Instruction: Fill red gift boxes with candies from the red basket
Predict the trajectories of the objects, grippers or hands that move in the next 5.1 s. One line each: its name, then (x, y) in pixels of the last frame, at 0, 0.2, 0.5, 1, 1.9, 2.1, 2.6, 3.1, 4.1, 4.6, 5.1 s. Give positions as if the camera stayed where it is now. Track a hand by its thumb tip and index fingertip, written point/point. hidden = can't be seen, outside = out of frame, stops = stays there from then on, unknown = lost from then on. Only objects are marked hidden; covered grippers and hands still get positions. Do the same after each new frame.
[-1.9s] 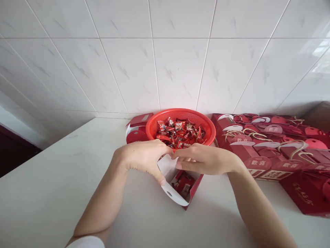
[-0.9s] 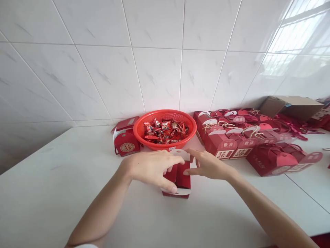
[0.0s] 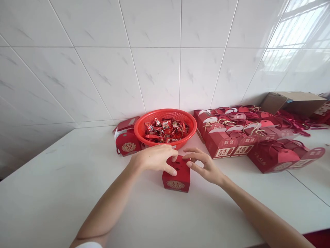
red gift box: (176, 175) (180, 172) (184, 170) (185, 171) (213, 173) (221, 174) (249, 170) (251, 162) (255, 160) stops
red gift box: (128, 141) (128, 141) (128, 141) (128, 141) (128, 141) (128, 141) (128, 141) (128, 141) (128, 141) (127, 155) (165, 180)
left hand: (177, 175)/(171, 165) (181, 171)/(170, 163) (187, 165)/(175, 163) (185, 170)/(175, 166) (187, 170)/(180, 159) (187, 170)/(182, 158) (185, 168)/(183, 157) (184, 167)/(181, 155) (133, 118)/(131, 119) (122, 147)/(132, 138) (152, 168)/(165, 165)

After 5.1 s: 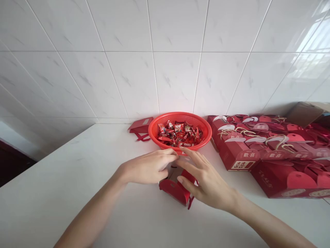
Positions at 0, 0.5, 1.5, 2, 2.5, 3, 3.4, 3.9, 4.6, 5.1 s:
red gift box: (177, 186) (180, 190) (180, 190) (182, 182) (180, 179) (182, 180) (179, 178) stops
handful of red wrapped candies: hidden hidden hidden hidden hidden hidden hidden hidden (190, 124) (197, 125)
left hand: (167, 173)/(179, 171) (177, 180)/(187, 158) unknown
right hand: (181, 177)/(175, 171) (189, 181)/(185, 175) (201, 205)/(185, 161) (207, 192)/(195, 156) (202, 192)/(192, 154) (201, 187)/(193, 152) (203, 154)/(196, 144) (189, 124)/(190, 125) (187, 124)/(189, 122) (194, 120)/(197, 123)

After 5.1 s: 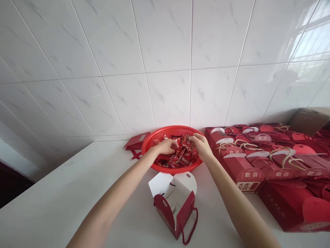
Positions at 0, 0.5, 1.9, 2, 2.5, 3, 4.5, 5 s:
handful of red wrapped candies: (191, 142) (192, 142) (191, 138) (195, 136) (198, 136) stops
left hand: (173, 153)/(178, 151) (176, 159)/(173, 154) (185, 140)/(187, 135) (185, 144)/(188, 141) (179, 152)/(185, 146) (176, 145)/(183, 142) (185, 152)/(193, 150) (182, 146)/(186, 148)
right hand: (187, 137)/(191, 140) (189, 134)/(190, 138) (189, 133)/(192, 135) (194, 130)/(197, 133) (199, 129)/(201, 131) stops

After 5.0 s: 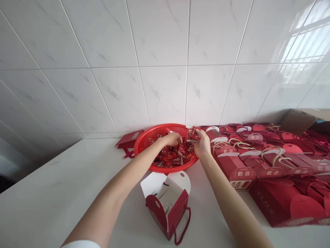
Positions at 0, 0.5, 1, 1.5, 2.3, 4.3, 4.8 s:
red gift box: (167, 207) (167, 207) (167, 207) (167, 207) (167, 207) (169, 214) (170, 214)
handful of red wrapped candies: (194, 136) (194, 136) (193, 136) (193, 135) (186, 136) (161, 190) (166, 205)
left hand: (177, 145)/(181, 147) (189, 145)/(186, 145) (174, 139)/(180, 139) (187, 160)/(191, 157) (183, 129)/(181, 134) (149, 226)/(155, 195) (145, 228)/(158, 191)
right hand: (195, 130)/(196, 130) (196, 129)/(198, 131) (195, 130)/(197, 131) (195, 130)/(196, 130) (189, 131)/(192, 133) (159, 192)/(158, 194) (158, 199)/(156, 203)

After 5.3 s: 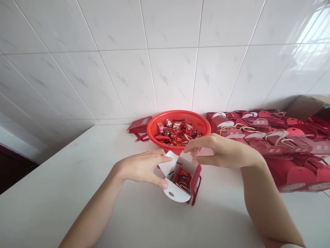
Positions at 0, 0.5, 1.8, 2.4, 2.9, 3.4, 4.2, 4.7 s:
red gift box: (182, 181) (185, 183) (188, 181) (189, 174) (191, 175) (192, 175) (193, 179) (198, 175)
left hand: (169, 189)/(173, 164) (180, 193)/(185, 170) (189, 179)/(182, 177) (190, 172)/(184, 173) (191, 173)/(186, 172) (178, 169)/(187, 156) (196, 178)/(198, 140) (195, 173)/(187, 170)
right hand: (193, 162)/(185, 160) (195, 174)/(194, 156) (205, 176)/(203, 175) (202, 162)/(207, 161) (199, 166)/(198, 162) (196, 170)/(193, 166) (189, 159)/(188, 145) (190, 163)/(188, 151)

